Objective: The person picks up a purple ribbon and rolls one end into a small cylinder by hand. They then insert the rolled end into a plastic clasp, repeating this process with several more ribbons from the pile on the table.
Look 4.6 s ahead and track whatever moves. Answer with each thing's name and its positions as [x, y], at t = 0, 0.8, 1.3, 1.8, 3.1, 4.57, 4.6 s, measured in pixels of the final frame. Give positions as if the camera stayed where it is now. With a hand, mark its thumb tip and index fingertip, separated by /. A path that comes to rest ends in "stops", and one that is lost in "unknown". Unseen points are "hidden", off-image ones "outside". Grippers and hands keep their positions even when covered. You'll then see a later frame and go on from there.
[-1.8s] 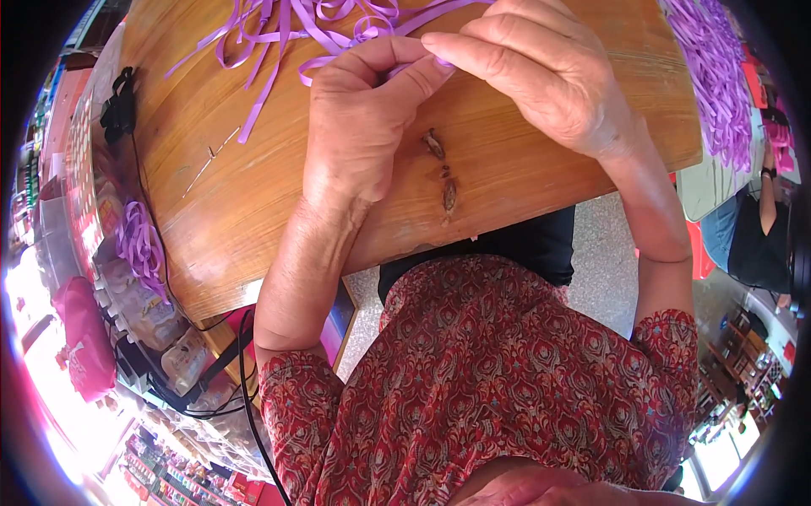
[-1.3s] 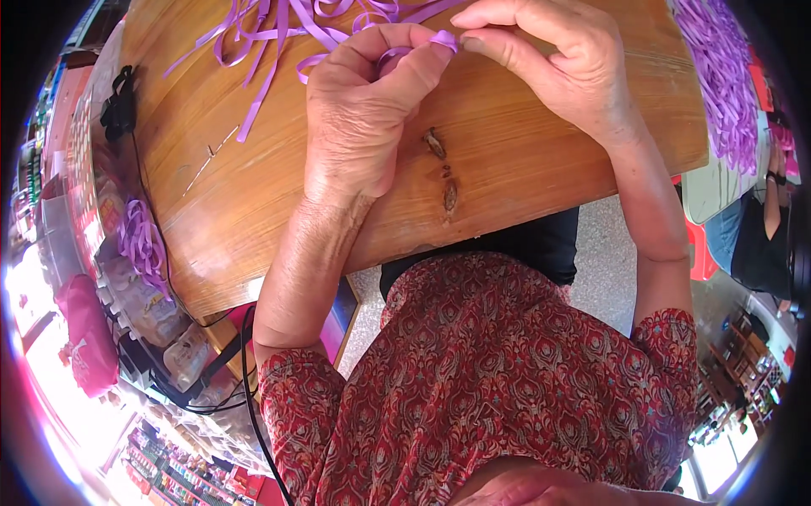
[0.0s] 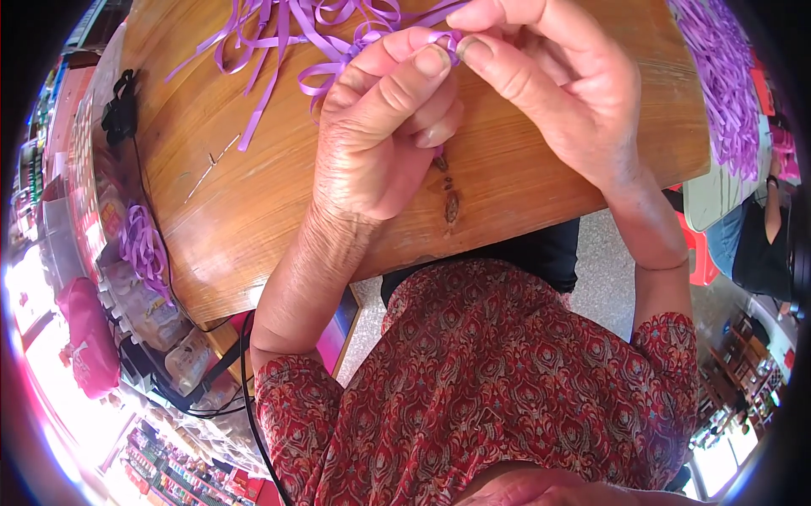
purple ribbon with clasp ends: [446, 44] [453, 46] [490, 53] [479, 47] [461, 46] [441, 53] [441, 50]
left hand: [428, 58]/[441, 36] [432, 61]/[453, 47] [450, 70]/[464, 56] [438, 67]/[450, 55] [426, 54]/[422, 46] [98, 138]/[109, 119] [120, 118]/[133, 96]
right hand: [503, 87]/[497, 76] [500, 61]/[492, 39] [512, 58]/[514, 36] [547, 80]/[555, 62] [511, 55]/[513, 27] [566, 57]/[549, 45] [564, 55]/[546, 44]

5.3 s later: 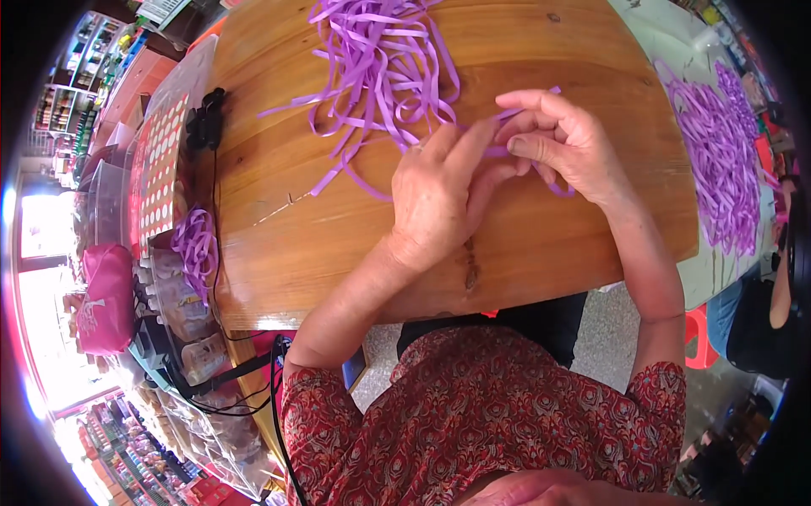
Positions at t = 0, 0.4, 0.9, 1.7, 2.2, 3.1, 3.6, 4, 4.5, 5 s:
purple ribbon with clasp ends: [498, 152] [478, 114] [505, 155] [511, 158] [499, 148] [502, 160] [511, 180] [499, 150] [494, 151] [506, 165]
left hand: [493, 162]/[489, 120] [378, 109]/[371, 92] [508, 168]/[509, 156] [502, 170]/[507, 165] [479, 156]/[483, 150] [480, 165]/[481, 155] [494, 168]/[492, 153] [493, 168]/[492, 152] [495, 166]/[495, 155] [485, 170]/[496, 159]
right hand: [519, 140]/[503, 104] [553, 133]/[544, 128] [537, 147]/[531, 127] [538, 160]/[528, 144] [552, 147]/[549, 115] [525, 174]/[517, 149] [523, 192]/[513, 185] [516, 170]/[500, 151] [511, 166]/[503, 148] [518, 179]/[497, 153]

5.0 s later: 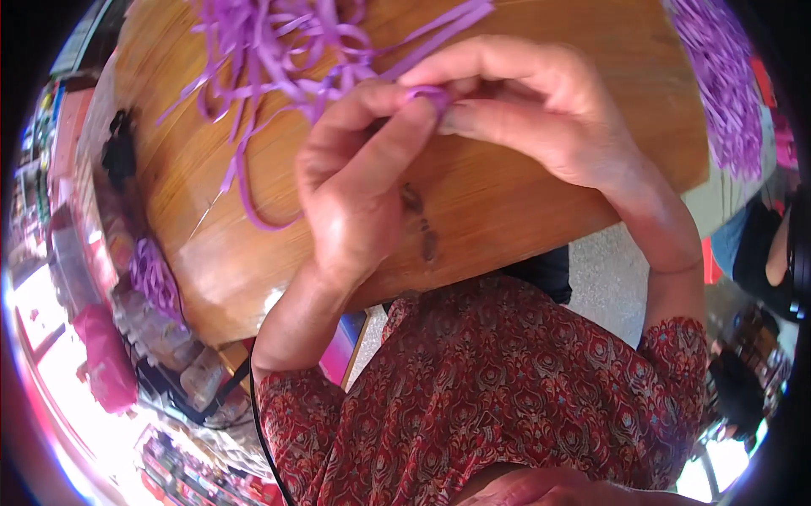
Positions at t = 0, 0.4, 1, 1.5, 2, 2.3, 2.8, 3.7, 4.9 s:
purple ribbon with clasp ends: [428, 96] [370, 106] [384, 72] [409, 87] [408, 83] [420, 96] [407, 81] [423, 77] [408, 74]
left hand: [398, 111]/[410, 91] [349, 118]/[375, 93] [373, 117]/[379, 92] [398, 92]/[402, 89] [398, 95]/[402, 81] [391, 97]/[419, 85] [381, 85]/[392, 71] [403, 92]/[417, 74] [365, 96]/[392, 68]
right hand: [452, 114]/[411, 83] [411, 123]/[372, 91] [428, 138]/[444, 123] [453, 92]/[451, 58] [441, 88]/[439, 85] [449, 88]/[442, 94] [445, 98]/[438, 83] [448, 85]/[443, 78] [458, 129]/[453, 121]

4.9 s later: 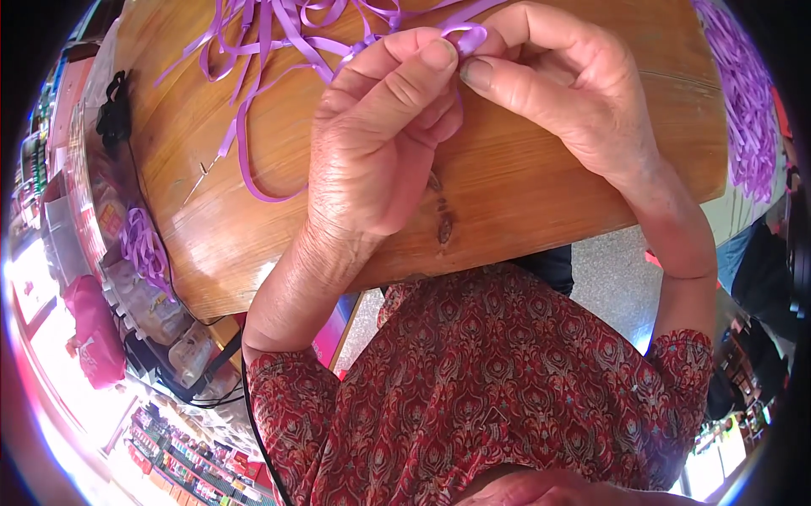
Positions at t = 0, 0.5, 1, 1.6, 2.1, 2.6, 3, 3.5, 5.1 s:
purple ribbon with clasp ends: [465, 38] [463, 41] [468, 42] [465, 57] [475, 32] [456, 35] [472, 47] stops
left hand: [409, 56]/[441, 31] [445, 51]/[448, 45] [443, 53]/[434, 42] [413, 50]/[412, 36] [461, 57]/[457, 35] [471, 63]/[461, 42] [454, 68]/[463, 48] [468, 64]/[462, 54] [442, 59]/[472, 40]
right hand: [518, 109]/[517, 98] [509, 65]/[513, 49] [548, 20]/outside [508, 75]/[498, 63] [509, 60]/[473, 19] [515, 65]/[475, 18] [499, 59]/[466, 26] [500, 54]/[509, 42] [505, 67]/[489, 57]

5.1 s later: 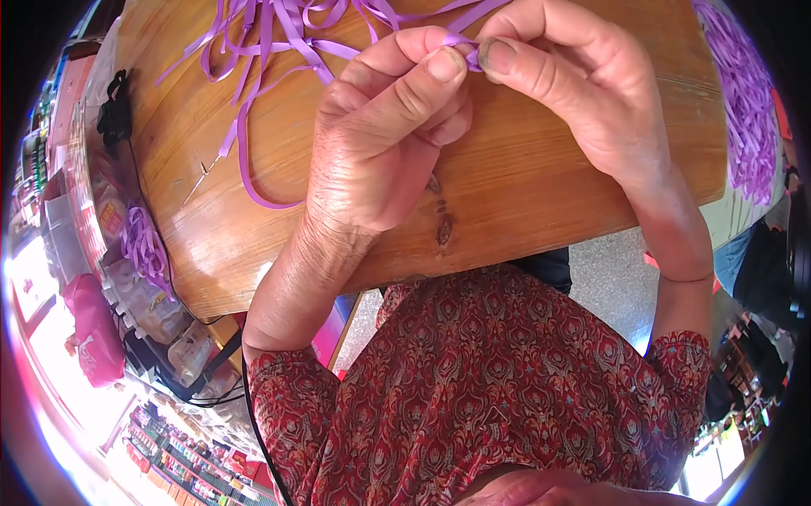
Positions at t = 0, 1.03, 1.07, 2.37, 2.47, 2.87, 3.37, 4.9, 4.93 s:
purple ribbon with clasp ends: [466, 52] [481, 54] [482, 54] [474, 60] [472, 57] [477, 61] [468, 31] [467, 38] [454, 22]
left hand: [435, 60]/[463, 41] [484, 70]/[488, 47] [482, 69]/[487, 45] [445, 73]/[445, 64] [442, 67]/[442, 59] [450, 66]/[450, 59] [456, 75]/[452, 49] [402, 60]/[404, 51] [379, 54]/[380, 43]
right hand: [496, 67]/[481, 57] [522, 68]/[523, 51] [523, 69]/[522, 51] [541, 73]/[531, 37] [542, 68]/[531, 36] [526, 89]/[519, 17] [597, 13]/outside [554, 34]/outside [574, 15]/outside

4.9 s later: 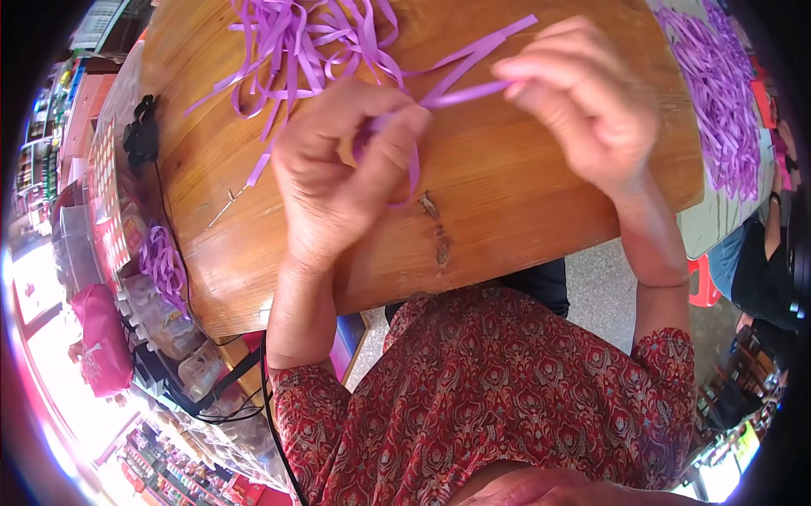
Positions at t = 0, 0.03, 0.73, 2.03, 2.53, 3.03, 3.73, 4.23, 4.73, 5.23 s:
purple ribbon with clasp ends: [456, 96] [447, 83] [423, 56] [450, 154] [431, 159] [446, 147] [454, 147] [450, 147] [475, 150] [402, 156]
left hand: [408, 115]/[409, 107] [391, 109]/[391, 100] [166, 182]/[173, 173] [355, 110]/[355, 93] [410, 129]/[417, 119] [427, 157]/[426, 150] [419, 154]/[414, 132] [421, 149]/[416, 130] [432, 143]/[416, 106] [444, 155]/[440, 122]
right hand: [524, 86]/[514, 59] [541, 67]/[530, 44] [717, 91]/[711, 77] [461, 104]/[438, 47] [444, 146]/[430, 105] [453, 155]/[446, 125] [475, 121]/[451, 87] [481, 131]/[460, 96] [477, 100]/[449, 74] [467, 132]/[435, 75]

